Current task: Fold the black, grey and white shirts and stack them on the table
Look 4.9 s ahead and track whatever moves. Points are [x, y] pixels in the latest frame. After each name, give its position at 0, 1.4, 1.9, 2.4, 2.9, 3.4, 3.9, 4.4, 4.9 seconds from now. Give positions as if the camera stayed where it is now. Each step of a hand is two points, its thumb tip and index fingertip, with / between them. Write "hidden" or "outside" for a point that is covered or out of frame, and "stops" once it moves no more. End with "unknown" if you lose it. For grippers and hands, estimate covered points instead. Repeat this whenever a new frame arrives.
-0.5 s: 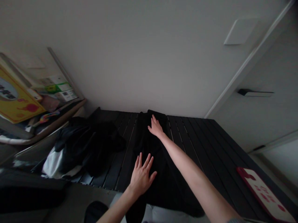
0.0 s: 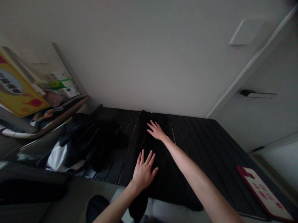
black shirt: [159, 164] [154, 167] [155, 169] [156, 171] [157, 163] [158, 159] [157, 139] [156, 126] [156, 129]
left hand: [157, 169]/[156, 154] [143, 180]/[147, 169] [120, 198]/[137, 185] [130, 192]/[139, 187] [135, 167]/[133, 174] [138, 165]/[137, 160] [138, 127]/[139, 126] [143, 113]/[141, 110] [146, 119]/[142, 117]
right hand: [148, 131]/[148, 124] [156, 191]/[154, 184] [190, 208]/[167, 190] [184, 202]/[166, 192] [174, 170]/[170, 171] [175, 165]/[172, 158] [174, 126]/[171, 125] [168, 112]/[169, 109] [161, 120]/[163, 117]

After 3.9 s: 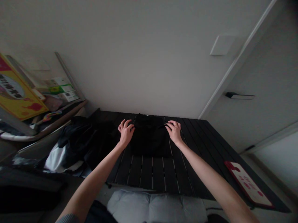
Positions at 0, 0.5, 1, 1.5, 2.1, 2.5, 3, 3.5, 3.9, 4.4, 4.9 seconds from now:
black shirt: [150, 136] [150, 130] [151, 133] [150, 132] [174, 131] [193, 133] [197, 136] stops
black shirt with small white label: [102, 139] [102, 139] [102, 139] [102, 139] [102, 139] [102, 139] [104, 141] [125, 144] [137, 144] [145, 143] [143, 150]
left hand: [134, 128]/[135, 127] [139, 115]/[138, 112] [142, 121]/[139, 119] [138, 125]/[136, 124] [132, 136]/[131, 131] [123, 139]/[121, 136] [124, 139]/[126, 136] [156, 141]/[161, 140] [157, 144]/[162, 139] [133, 145]/[131, 140] [154, 175]/[165, 178]
right hand: [167, 126]/[165, 125] [163, 113]/[163, 111] [156, 122]/[158, 119] [162, 126]/[167, 127] [189, 123]/[188, 123] [202, 128]/[206, 125] [176, 131]/[178, 125] [159, 149]/[156, 134] [168, 142]/[165, 137] [166, 141]/[166, 133] [151, 145]/[149, 133]

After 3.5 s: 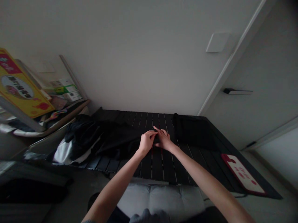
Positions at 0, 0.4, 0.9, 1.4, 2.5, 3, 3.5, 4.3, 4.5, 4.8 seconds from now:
black shirt with small white label: [126, 139] [138, 139] [145, 139] [142, 144] [149, 137] [148, 135] [148, 135] [150, 127] [150, 127] [149, 124]
left hand: [154, 135]/[159, 134] [155, 137]/[160, 133] [133, 140]/[132, 135] [153, 165]/[163, 167] [123, 138]/[122, 140] [120, 128]/[122, 129] [115, 126]/[118, 128] [128, 116]/[123, 115] [135, 124]/[132, 119] [150, 138]/[151, 130]
right hand: [158, 143]/[155, 129] [167, 136]/[163, 132] [164, 135]/[164, 128] [150, 139]/[148, 128] [172, 128]/[171, 128] [177, 138]/[177, 137] [165, 127]/[167, 126] [163, 113]/[167, 109] [161, 120]/[166, 117] [159, 126]/[159, 123]

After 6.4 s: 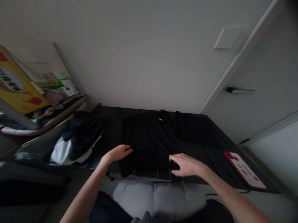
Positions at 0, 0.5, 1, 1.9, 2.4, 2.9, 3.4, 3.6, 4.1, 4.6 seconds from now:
black shirt with small white label: [148, 144] [151, 149] [149, 148] [148, 150] [151, 151] [150, 149] [155, 151] [157, 150] [158, 152] [161, 152]
left hand: [132, 150]/[131, 153] [134, 124]/[136, 118] [123, 114]/[123, 114] unknown
right hand: [174, 170]/[171, 162] [174, 126]/[175, 125] [182, 117]/[182, 116] [151, 113]/[150, 114] [145, 123]/[146, 122] [145, 102]/[145, 96] [154, 109]/[154, 104] [157, 115]/[159, 113] [162, 116]/[164, 114] [161, 120]/[167, 116]

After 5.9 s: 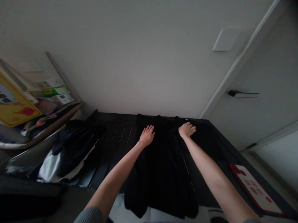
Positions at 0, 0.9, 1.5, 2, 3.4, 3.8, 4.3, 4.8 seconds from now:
black shirt with small white label: hidden [158, 164] [157, 164] [157, 166] [152, 167] [151, 163] [152, 154] [153, 143]
left hand: [154, 133]/[154, 126] [158, 134]/[157, 133] [151, 137]/[149, 130] [150, 147]/[148, 136] [123, 202]/[141, 182] [127, 197]/[142, 187] [137, 149]/[138, 150] [143, 140]/[135, 134]

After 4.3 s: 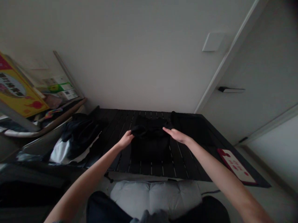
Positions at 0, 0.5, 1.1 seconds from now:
black shirt with small white label: [150, 139] [151, 133] [186, 119]
left hand: [137, 135]/[137, 136] [142, 130]/[135, 125] [167, 128]/[157, 120]

